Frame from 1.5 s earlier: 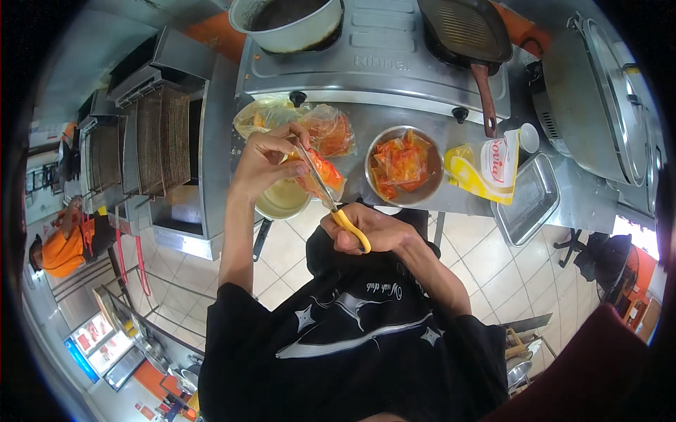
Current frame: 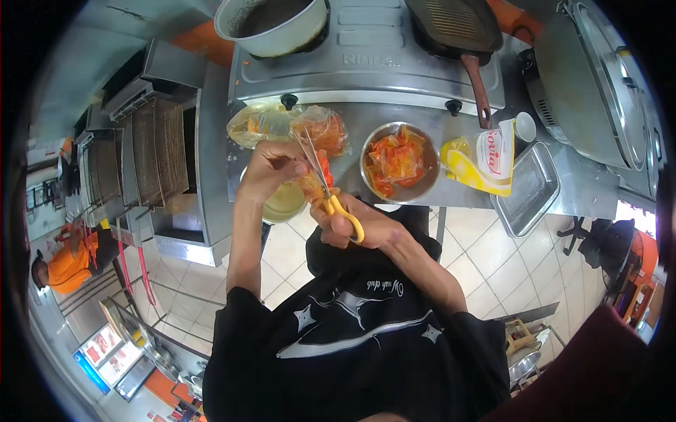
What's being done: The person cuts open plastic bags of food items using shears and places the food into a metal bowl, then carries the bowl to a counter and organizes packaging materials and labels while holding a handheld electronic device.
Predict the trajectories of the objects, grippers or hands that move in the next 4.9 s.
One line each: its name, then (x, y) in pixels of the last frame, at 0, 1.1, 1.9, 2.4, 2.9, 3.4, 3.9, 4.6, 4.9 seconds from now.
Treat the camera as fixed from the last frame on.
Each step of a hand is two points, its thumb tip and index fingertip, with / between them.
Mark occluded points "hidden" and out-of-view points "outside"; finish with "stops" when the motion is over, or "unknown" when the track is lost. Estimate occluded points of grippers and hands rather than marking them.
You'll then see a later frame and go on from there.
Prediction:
yellow-handled scissors: (331, 196) (461, 194) (340, 114) (325, 112) (344, 103) (354, 103) (362, 96) (355, 99) (353, 99)
clear yellowish plastic bag: (287, 127) (285, 131) (284, 130) (282, 128) (297, 128) stops
strip of orange sauce packets: hidden hidden hidden hidden (332, 126) (332, 132) (242, 173) (266, 173) (266, 173)
left hand: (307, 170)/(306, 164) (305, 127)/(302, 122) (310, 137)/(308, 136) (317, 138)/(309, 117) (333, 134)/(326, 113) (337, 134)/(333, 126) (230, 183)/(221, 179) (335, 131)/(336, 122) (339, 131)/(338, 131)
right hand: (335, 222)/(340, 231) (475, 219)/(450, 220) (337, 127)/(342, 117) (327, 128)/(331, 109) (352, 120)/(355, 108) (360, 117)/(363, 109) (367, 111)/(370, 104) (358, 113)/(361, 106) (358, 114)/(362, 106)

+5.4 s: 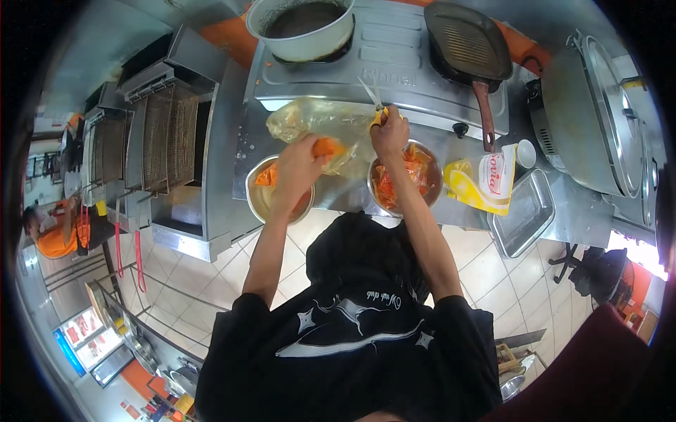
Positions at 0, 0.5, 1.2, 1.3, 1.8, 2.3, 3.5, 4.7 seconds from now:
yellow-handled scissors: (379, 108) (406, 126) (441, 209) (439, 207) (436, 209) (437, 223) (441, 189) hidden
round steel mixing bowl: (407, 178) (407, 178) (407, 178) (407, 178) (407, 178) (407, 178) (403, 215) (587, 337)
strip of orange sauce packets: (327, 149) (291, 193) (290, 196) (289, 196) (293, 196) (294, 195) hidden hidden
left hand: (325, 154)/(320, 143) (276, 188)/(263, 168) (280, 192)/(279, 174) (278, 195)/(277, 177) (288, 193)/(284, 176) (286, 185)/(282, 173) (337, 224)/(324, 205) (590, 322)/(592, 319)
right hand: (380, 123)/(384, 117) (390, 128)/(402, 131) (425, 204)/(437, 214) (424, 201)/(435, 211) (421, 204)/(432, 213) (423, 226)/(437, 226) (439, 209)/(446, 208) (478, 334)/(478, 333)

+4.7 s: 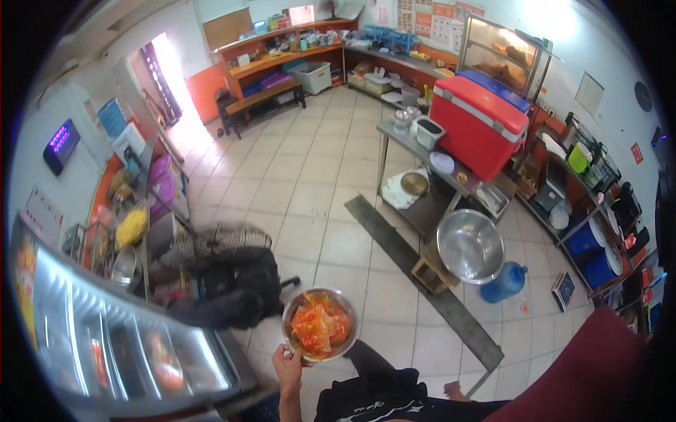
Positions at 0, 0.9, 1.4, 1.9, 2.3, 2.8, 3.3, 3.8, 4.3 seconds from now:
round steel mixing bowl: (320, 325) (325, 118) (337, 79) (352, 52) (360, 48) (371, 46) (369, 51) (375, 50) (380, 46)
few orange sauce packets: hidden hidden hidden hidden hidden (393, 31) (405, 48) hidden hidden
left hand: (301, 351)/(293, 352) (309, 126)/(305, 125) (326, 84)/(323, 83) (343, 54)/(342, 54) (352, 49)/(350, 48) (363, 46)/(362, 46) (362, 47)/(361, 46) (368, 46)/(367, 46) (373, 44)/(372, 44)
right hand: (444, 387)/(443, 389) (348, 122)/(349, 124) (339, 79)/(342, 75) (353, 52)/(356, 50) (360, 48)/(362, 47) (372, 41)/(373, 40) (406, 48)/(412, 48) (398, 42)/(401, 41) (379, 43)/(381, 43)

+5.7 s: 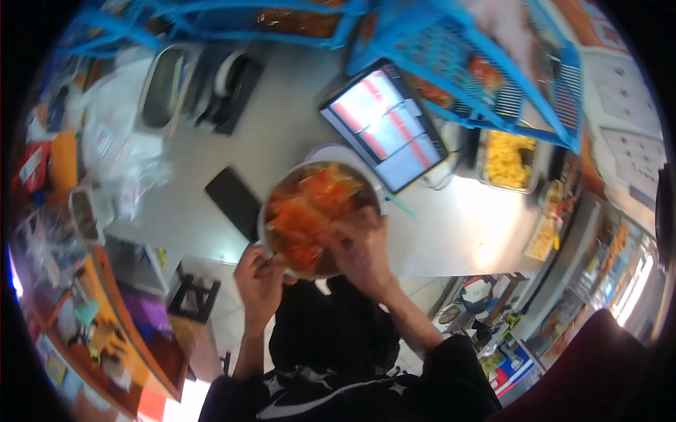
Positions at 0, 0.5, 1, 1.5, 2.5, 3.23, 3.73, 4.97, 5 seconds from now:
round steel mixing bowl: (321, 219) (381, 158) (395, 163) (410, 158) (407, 155) (402, 190) (397, 191) (410, 134) (410, 134)
handful of orange sauce packets: hidden (456, 102) (469, 80) (469, 80) hidden hidden hidden hidden hidden
small bunch of orange sauce packets: hidden hidden hidden (422, 136) (467, 77) (469, 76) (469, 76) hidden hidden
large bunch of orange sauce packets: hidden hidden hidden hidden (400, 145) (379, 173) (376, 173) (424, 55) (420, 53)
left hand: (279, 256)/(272, 257) (323, 189)/(315, 190) (345, 185)/(337, 188) (359, 189)/(353, 193) (357, 178)/(350, 177) (350, 215)/(340, 220) (345, 212)/(339, 214) (348, 141)/(341, 143) (347, 142)/(339, 144)
right hand: (327, 239)/(335, 230) (468, 122)/(468, 118) (463, 134)/(485, 123) (428, 141)/(432, 150) (471, 80)/(477, 80) (387, 188)/(397, 146) (389, 181)/(407, 149) (444, 31)/(447, 22) (440, 37)/(444, 26)

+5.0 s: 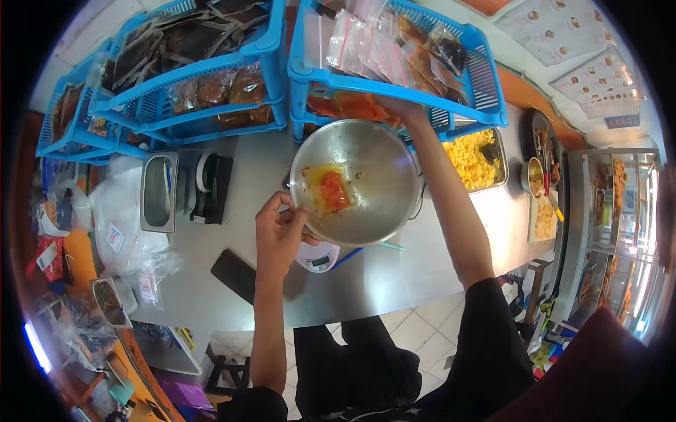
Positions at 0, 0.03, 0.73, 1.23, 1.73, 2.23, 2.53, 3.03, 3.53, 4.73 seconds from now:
round steel mixing bowl: (354, 183) (353, 182) (342, 242) (328, 231) (355, 249) (351, 232) (380, 256) (480, 357) (474, 398) (507, 408)
large bunch of orange sauce packets: (351, 107) (347, 106) (333, 104) (342, 98) (342, 98) (342, 98) hidden hidden hidden hidden
single red-orange sauce packet: (331, 191) (331, 191) (331, 191) (331, 191) (330, 257) (389, 109) hidden hidden hidden hidden
left hand: (305, 206)/(300, 209) (304, 206)/(299, 210) (295, 268)/(292, 270) (291, 268)/(286, 272) (309, 274)/(305, 277) (304, 266)/(299, 269) (325, 287)/(317, 284) (469, 354)/(468, 346) (479, 391)/(479, 387) (510, 402)/(511, 401)
right hand: (358, 79)/(359, 68) (357, 86)/(358, 74) (328, 99)/(330, 94) (349, 229)/(347, 219) (340, 249)/(338, 242) (430, 166)/(438, 159) (420, 303)/(425, 294) (434, 378)/(430, 367) (441, 392)/(438, 390) (495, 416)/(494, 412)

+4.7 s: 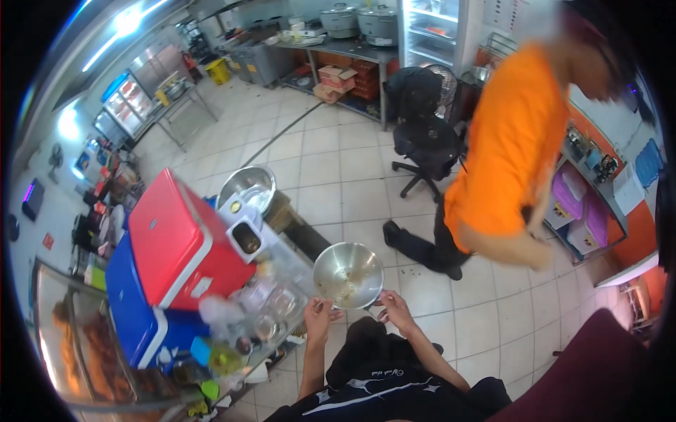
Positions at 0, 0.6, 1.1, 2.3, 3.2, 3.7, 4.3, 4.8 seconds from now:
round steel mixing bowl: (348, 275) (348, 137) (344, 87) hidden hidden hidden hidden hidden
left hand: (330, 301)/(326, 303) (333, 148)/(328, 149) (334, 92)/(332, 94) (398, 81)/(397, 87) (423, 146)/(423, 147) (452, 221)/(450, 222) (484, 332)/(482, 328) outside
right hand: (383, 295)/(379, 295) (397, 166)/(396, 171) (372, 103)/(373, 107) (389, 93)/(399, 95) (331, 217)/(330, 225) (355, 278)/(350, 279) (404, 400)/(401, 396) (376, 418)/(375, 411)

